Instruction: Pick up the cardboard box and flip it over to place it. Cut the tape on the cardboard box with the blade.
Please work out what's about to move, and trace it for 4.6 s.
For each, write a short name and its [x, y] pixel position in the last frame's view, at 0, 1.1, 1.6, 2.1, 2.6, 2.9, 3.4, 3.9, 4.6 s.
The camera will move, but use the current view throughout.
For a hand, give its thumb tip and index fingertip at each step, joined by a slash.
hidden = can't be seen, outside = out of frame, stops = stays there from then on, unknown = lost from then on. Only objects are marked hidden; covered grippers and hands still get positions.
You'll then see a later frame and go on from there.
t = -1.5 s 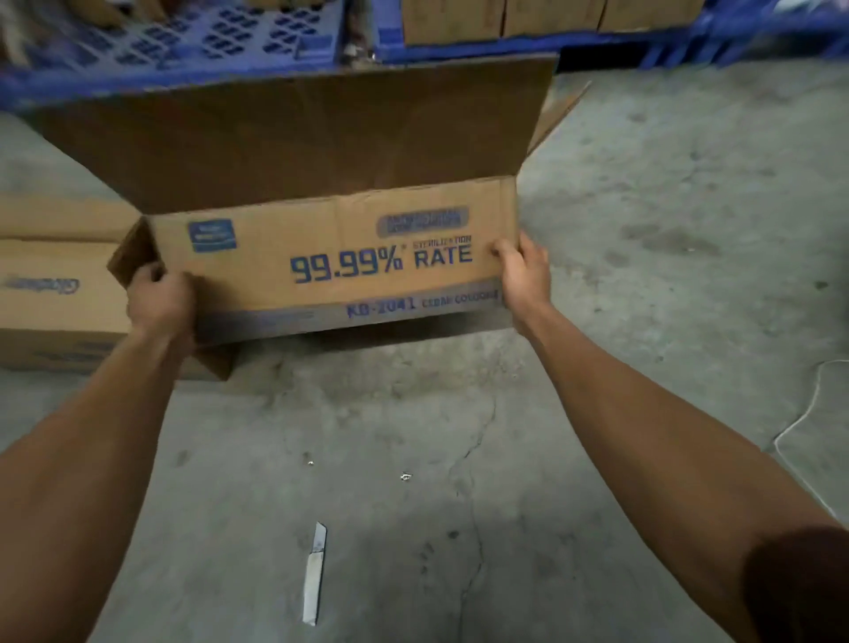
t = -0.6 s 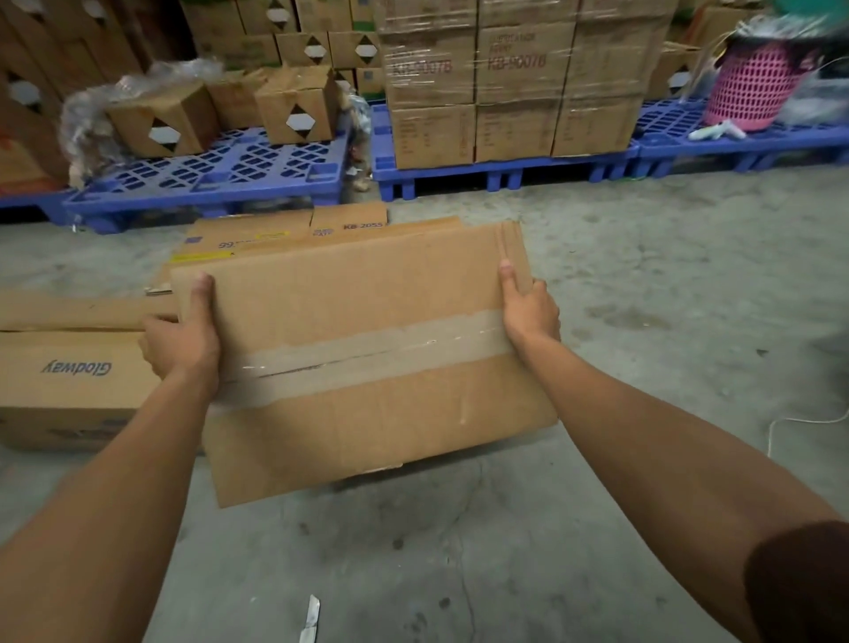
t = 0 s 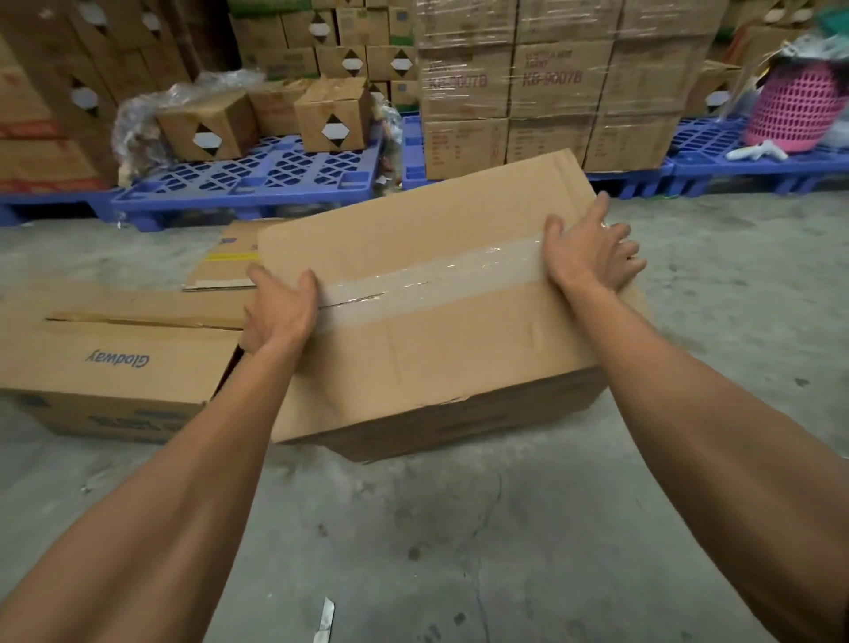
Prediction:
brown Glodway cardboard box: [444, 312] [429, 384] [436, 408] [503, 405] [421, 406] [412, 404] [410, 405] [414, 406] [482, 445]
white utility knife: [324, 626] [324, 626] [324, 626] [324, 626] [324, 626] [324, 626] outside [336, 542] [432, 373]
left hand: [304, 271]/[263, 278] [336, 317]/[313, 305] [326, 370]/[307, 363] [411, 364]/[391, 348] [360, 384]/[354, 360] [366, 397]/[368, 372] [343, 403]/[340, 386] [339, 393]/[299, 386] [402, 421]/[347, 406]
right hand: [561, 215]/[612, 200] [512, 299]/[519, 289] [436, 329]/[449, 305] [564, 360]/[584, 349] [469, 379]/[484, 358] [411, 405]/[412, 404] [317, 626]/[340, 578] [338, 532]/[336, 536] [429, 374]/[425, 372]

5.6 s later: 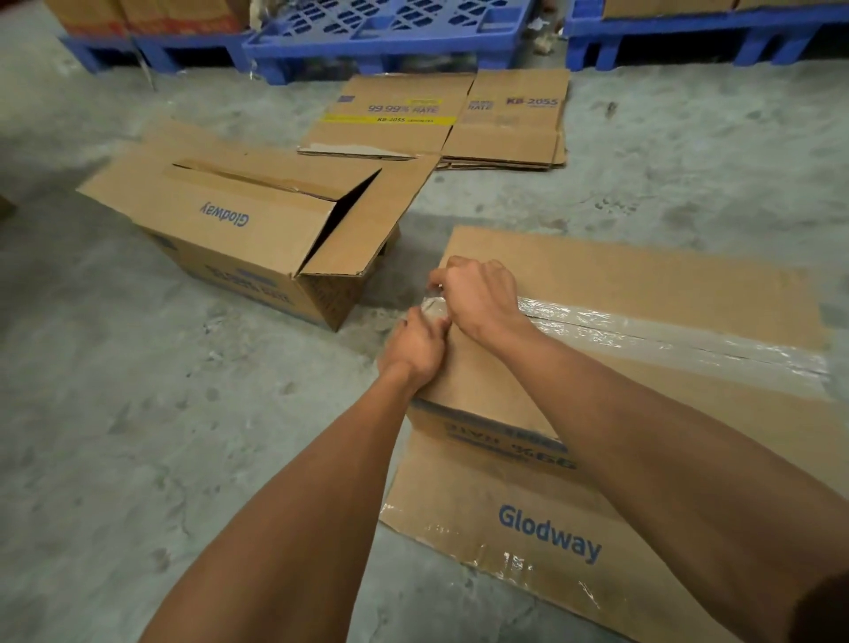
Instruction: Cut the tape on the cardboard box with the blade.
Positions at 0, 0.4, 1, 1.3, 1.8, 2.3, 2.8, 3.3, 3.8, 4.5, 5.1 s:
brown Glodway cardboard box: [617, 391] [614, 398] [611, 403] [614, 404] [618, 399] [609, 404] [603, 406] [606, 402] [600, 406] [587, 403] [534, 388]
white utility knife: [439, 290] [436, 295] [478, 297] [455, 292] [443, 297] [497, 300] [503, 298] [472, 300] [509, 317] [568, 323] [641, 354]
left hand: [442, 314]/[423, 317] [438, 316]/[425, 320] [431, 328]/[432, 302] [434, 326]/[438, 317] [438, 323]/[436, 314] [439, 325]/[431, 318] [447, 338]/[467, 322] [445, 339]/[464, 325] [444, 339]/[465, 322] [514, 338]/[524, 315] [472, 326]/[475, 313]
right hand: [446, 286]/[432, 285] [453, 288]/[443, 293] [496, 291]/[475, 290] [468, 288]/[448, 281] [456, 287]/[435, 283] [514, 295]/[496, 290] [510, 295]/[492, 290] [486, 295]/[461, 286] [526, 302]/[510, 300] [584, 321]/[556, 317] [641, 341]/[637, 339]

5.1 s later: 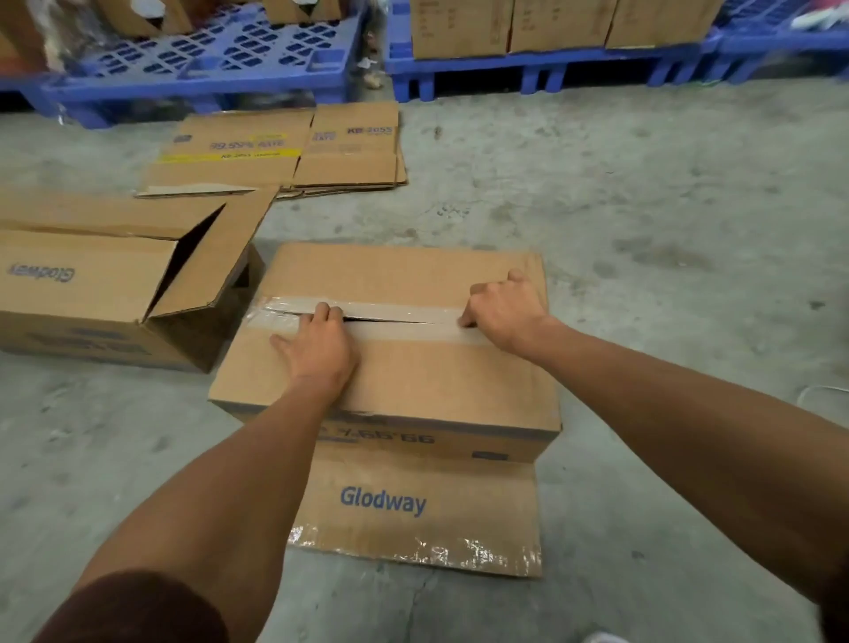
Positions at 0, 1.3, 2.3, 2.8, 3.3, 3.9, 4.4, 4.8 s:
brown Glodway cardboard box: [401, 374] [389, 367] [357, 364] [353, 361] [352, 364] [348, 362] [354, 353] [364, 366]
white utility knife: [467, 322] [553, 323] [531, 308] [516, 309] [522, 306] [516, 314] [534, 300] [474, 337]
left hand: [333, 331]/[337, 320] [470, 352]/[485, 338] [453, 343]/[457, 321] [454, 342]/[456, 325] [454, 346]/[459, 329] [488, 331]/[472, 307] [465, 306]/[474, 295] [310, 320]/[278, 311]
right hand: [469, 313]/[469, 312] [570, 322]/[550, 320] [542, 308]/[531, 299] [527, 307]/[507, 302] [523, 304]/[514, 304] [531, 314]/[513, 315] [543, 305]/[531, 306] [467, 322]/[469, 326]

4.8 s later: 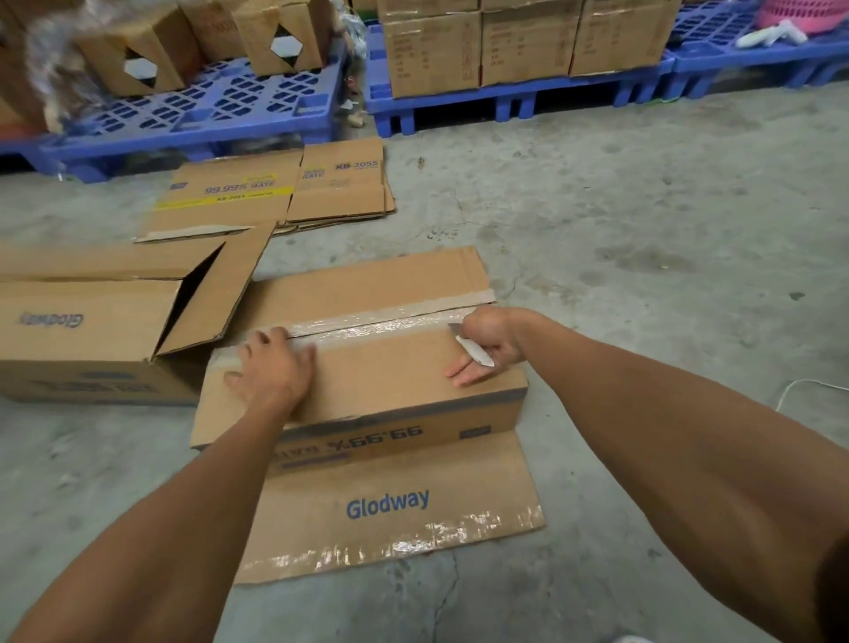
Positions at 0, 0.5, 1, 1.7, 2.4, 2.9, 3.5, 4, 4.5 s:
brown Glodway cardboard box: [369, 384] [434, 353] [466, 323] [397, 337] [415, 310] [412, 308] [403, 306] stops
white utility knife: [472, 349] [490, 291] [537, 308] [468, 288] [469, 313] [445, 301] [473, 324] [499, 346] [539, 352]
left hand: [314, 344]/[282, 339] [372, 379]/[342, 404] [381, 321]/[355, 311] [401, 424]/[392, 348] [467, 377]/[433, 316] [469, 375]/[434, 317] [471, 368]/[435, 308] [477, 370]/[442, 310] [475, 370]/[457, 309]
right hand: [464, 335]/[467, 339] [497, 292]/[507, 297] [541, 310]/[560, 306] [476, 290]/[483, 289] [472, 312]/[460, 304] [450, 303]/[445, 297] [472, 302]/[470, 299] [510, 350]/[501, 344] [548, 346]/[550, 335]

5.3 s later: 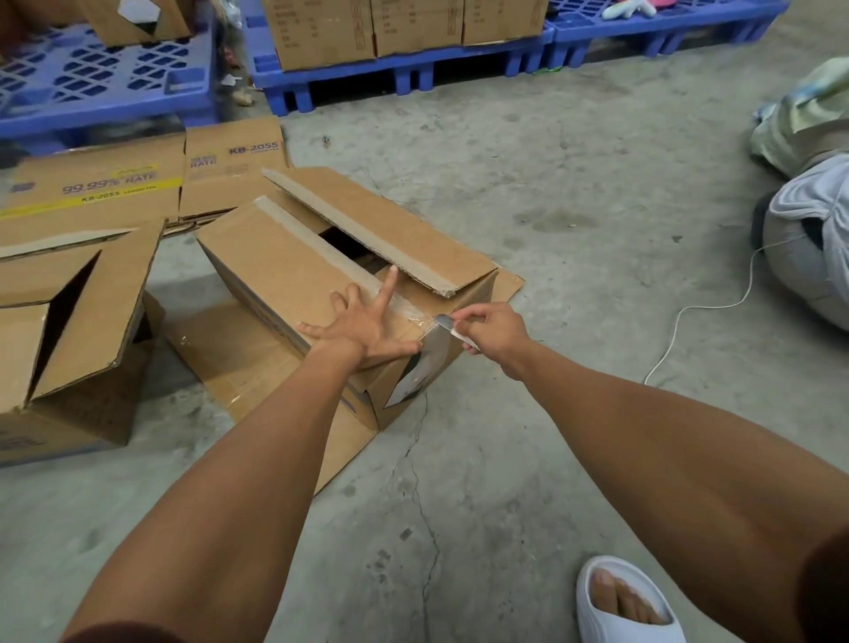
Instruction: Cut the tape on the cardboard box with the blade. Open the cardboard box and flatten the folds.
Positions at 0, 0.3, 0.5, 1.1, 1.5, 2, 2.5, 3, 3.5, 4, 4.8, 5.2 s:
brown Glodway cardboard box: [342, 289] [341, 289] [341, 288] [342, 287] [335, 283] [333, 283] [347, 274] [341, 271] [383, 286] [370, 321] [372, 304] [376, 330]
white utility knife: [459, 334] [465, 303] [466, 300] [458, 343] [451, 316] [425, 296] [460, 310] [462, 472] [469, 478] stops
left hand: [425, 347]/[396, 267] [415, 323]/[392, 302] [412, 320]/[419, 290] [402, 324]/[404, 299] [398, 267]/[391, 238] [329, 367]/[338, 297] [359, 356]/[350, 297] [371, 345]/[356, 300] [424, 335]/[409, 297] [420, 348]/[411, 331] [401, 335]/[376, 354] [358, 318]/[339, 339]
right hand: [457, 326]/[452, 322] [470, 293]/[463, 288] [472, 289]/[465, 285] [444, 325]/[445, 324] [455, 304]/[447, 298] [441, 293]/[431, 287] [470, 312]/[464, 311] [467, 440]/[466, 438] [490, 295]/[532, 288] [450, 288]/[493, 257] [504, 202]/[510, 197] [499, 271]/[505, 253]

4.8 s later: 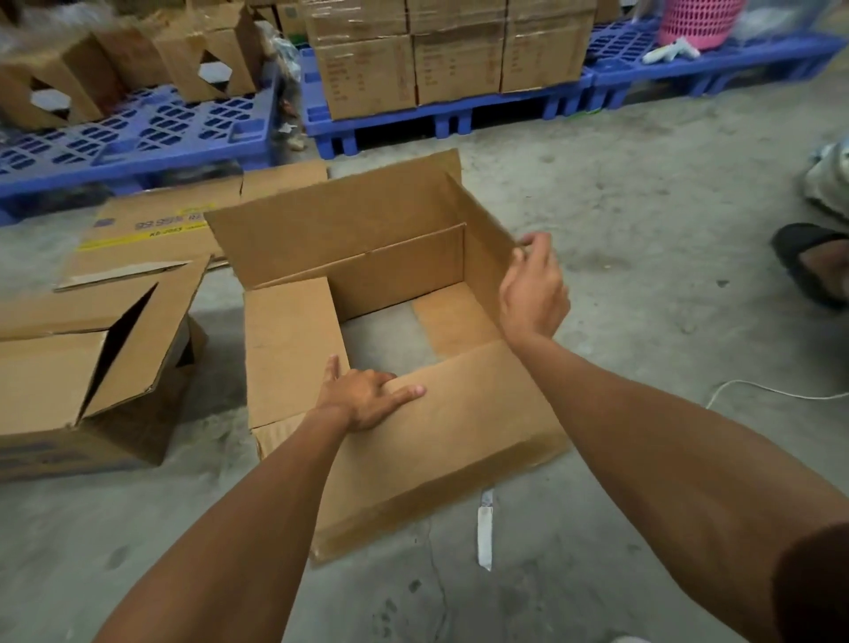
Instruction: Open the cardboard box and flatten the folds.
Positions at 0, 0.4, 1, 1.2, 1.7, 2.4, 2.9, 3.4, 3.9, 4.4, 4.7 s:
brown Glodway cardboard box: [391, 345] [396, 369] [383, 354] [389, 371] [409, 361] [426, 358] [453, 365] [467, 337] [412, 192] [383, 255] [375, 266]
left hand: [419, 377]/[395, 392] [378, 357]/[359, 377] [221, 347]/[220, 327] [210, 364]/[208, 347] [239, 346]/[225, 333] [245, 337]/[231, 328] [312, 378]/[302, 378] [287, 332]/[285, 344] [223, 251]/[204, 233] [236, 331]/[192, 317] [202, 288]/[129, 246]
right hand: [524, 251]/[531, 246] [522, 315]/[530, 296] [529, 316]/[532, 304] [532, 318]/[535, 303] [342, 405]/[361, 394] [407, 425]/[395, 402] [431, 425]/[417, 415] [442, 261]/[451, 270] [482, 35]/outside [478, 123]/[459, 100] [506, 178]/[483, 138]

